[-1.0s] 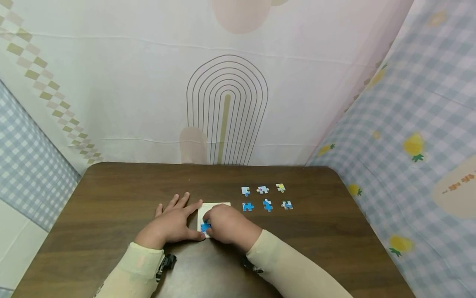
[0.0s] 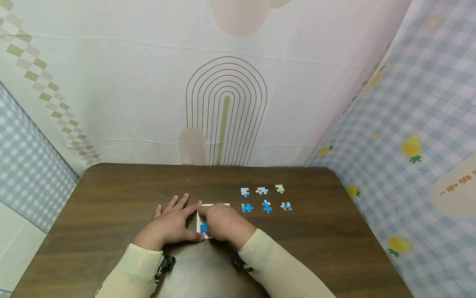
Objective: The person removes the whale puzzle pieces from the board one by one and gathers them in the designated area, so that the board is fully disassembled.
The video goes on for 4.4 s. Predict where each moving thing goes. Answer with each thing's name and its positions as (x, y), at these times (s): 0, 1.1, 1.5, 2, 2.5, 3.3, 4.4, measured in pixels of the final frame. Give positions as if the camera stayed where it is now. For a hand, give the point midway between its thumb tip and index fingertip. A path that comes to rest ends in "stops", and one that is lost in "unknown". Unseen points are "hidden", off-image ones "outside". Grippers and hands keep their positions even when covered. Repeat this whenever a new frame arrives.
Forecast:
blue corner puzzle piece: (204, 228) (214, 224) (239, 218) (250, 225) stops
right hand: (205, 226) (217, 220) (238, 212) (253, 220) (252, 221) (242, 216) (218, 224)

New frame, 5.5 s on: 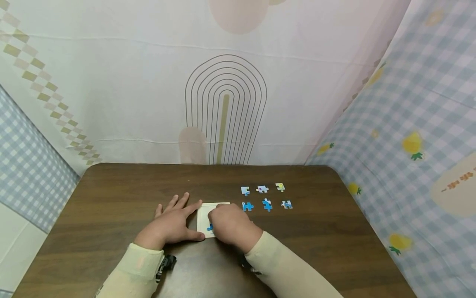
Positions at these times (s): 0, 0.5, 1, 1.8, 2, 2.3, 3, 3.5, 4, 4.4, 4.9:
blue edge puzzle piece: (211, 228) (211, 229) (211, 233) (232, 215) (245, 209) (261, 209) (274, 222) stops
right hand: (217, 225) (214, 223) (218, 230) (238, 215) (249, 210) (264, 209) (278, 219) (275, 220) (274, 221) (274, 221) (272, 217)

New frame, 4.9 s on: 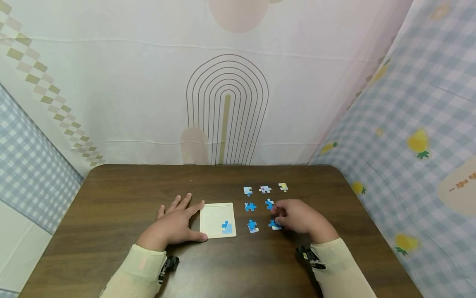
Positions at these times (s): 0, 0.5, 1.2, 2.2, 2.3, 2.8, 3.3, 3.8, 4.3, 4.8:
light blue corner puzzle piece: (227, 228) (227, 228) (227, 228) (227, 228) (227, 227) (226, 226) (226, 226) (238, 220) (265, 215) (293, 214)
right hand: (275, 218) (249, 222) (231, 228) (233, 229) (233, 228) (234, 227) (233, 225) (241, 216) (267, 210) (296, 210)

